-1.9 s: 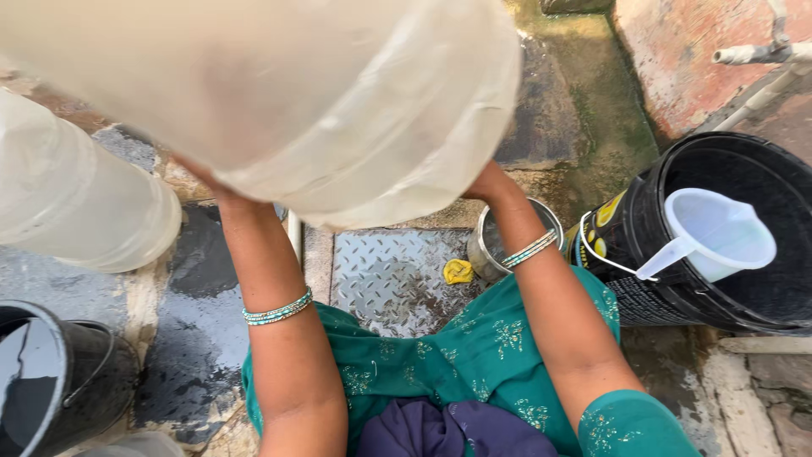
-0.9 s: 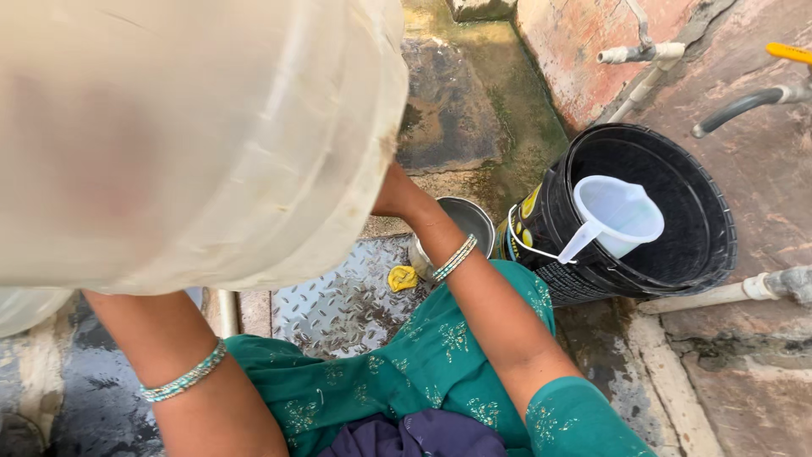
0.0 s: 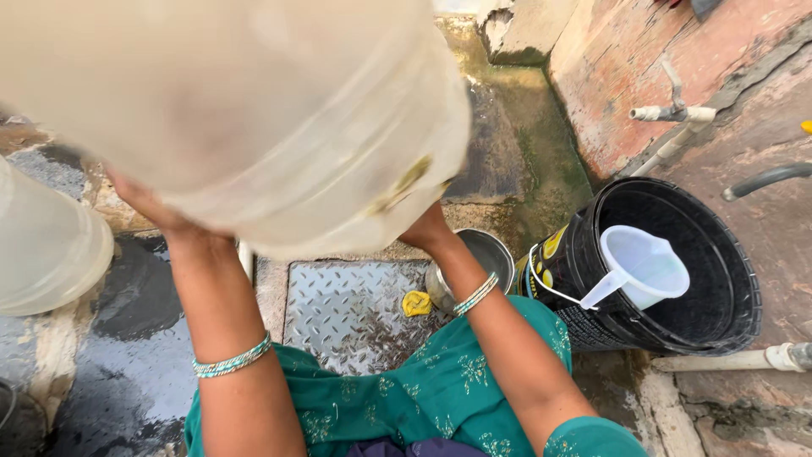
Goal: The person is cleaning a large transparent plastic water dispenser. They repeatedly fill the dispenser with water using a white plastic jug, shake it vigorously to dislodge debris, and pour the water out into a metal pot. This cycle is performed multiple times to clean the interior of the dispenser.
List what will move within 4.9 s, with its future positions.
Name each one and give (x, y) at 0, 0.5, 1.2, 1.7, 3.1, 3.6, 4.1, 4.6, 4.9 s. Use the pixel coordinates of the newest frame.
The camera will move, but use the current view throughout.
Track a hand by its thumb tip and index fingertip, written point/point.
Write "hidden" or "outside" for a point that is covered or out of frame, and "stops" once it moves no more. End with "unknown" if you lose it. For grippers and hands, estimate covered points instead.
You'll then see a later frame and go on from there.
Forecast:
plain clear plastic water jar: (266, 108) (500, 80) (383, 63) (430, 35) outside outside outside stops
clear water jar with blue US lettering: (377, 156) (377, 156) (377, 156) (377, 156) (377, 156) (377, 156) (377, 156) (377, 156) (385, 88)
left hand: (104, 131)/(172, 80) (203, 132)/(264, 85) (357, 162)/(379, 150) (366, 156)/(385, 155) unknown
right hand: (373, 192)/(384, 163) (401, 159)/(416, 130) (385, 154)/(398, 129) (391, 158)/(400, 144) outside outside outside (397, 90)/(408, 49) (379, 53)/outside

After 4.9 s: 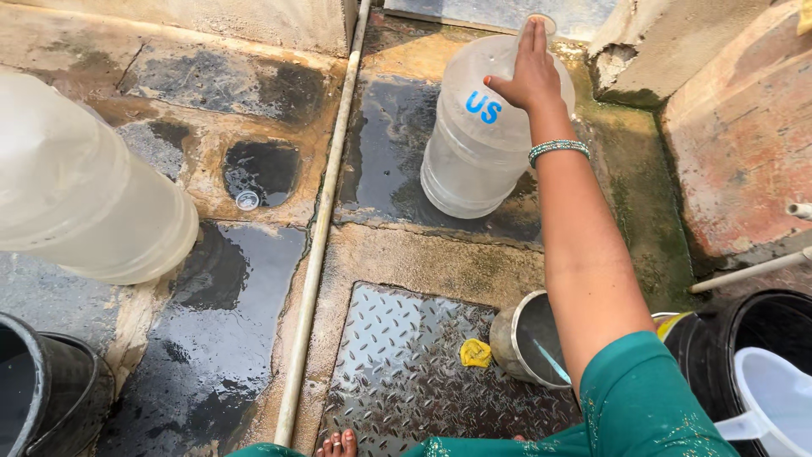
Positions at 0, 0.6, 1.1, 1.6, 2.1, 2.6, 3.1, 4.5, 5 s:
clear water jar with blue US lettering: (488, 124) (449, 207) (423, 292) (455, 276) (471, 265) (469, 270) (466, 285) (510, 295) (510, 297)
handful of dark gravel: hidden hidden hidden hidden hidden hidden (548, 303) (666, 268) (674, 274)
left hand: (215, 363)/(231, 356) (371, 280)/(354, 231) (452, 263)/(409, 177) (485, 251)/(463, 209) (494, 259)/(471, 218) (493, 260)/(470, 223) (490, 253)/(476, 195) (600, 304)/(624, 256) (603, 307)/(627, 258)
right hand: (489, 81)/(538, 19) (477, 191)/(487, 189) (467, 220)/(465, 199) (518, 322)/(516, 321) (507, 323)/(516, 320) (508, 321)/(510, 313) (571, 291)/(551, 286) (714, 257)/(701, 243) (722, 263)/(691, 249)

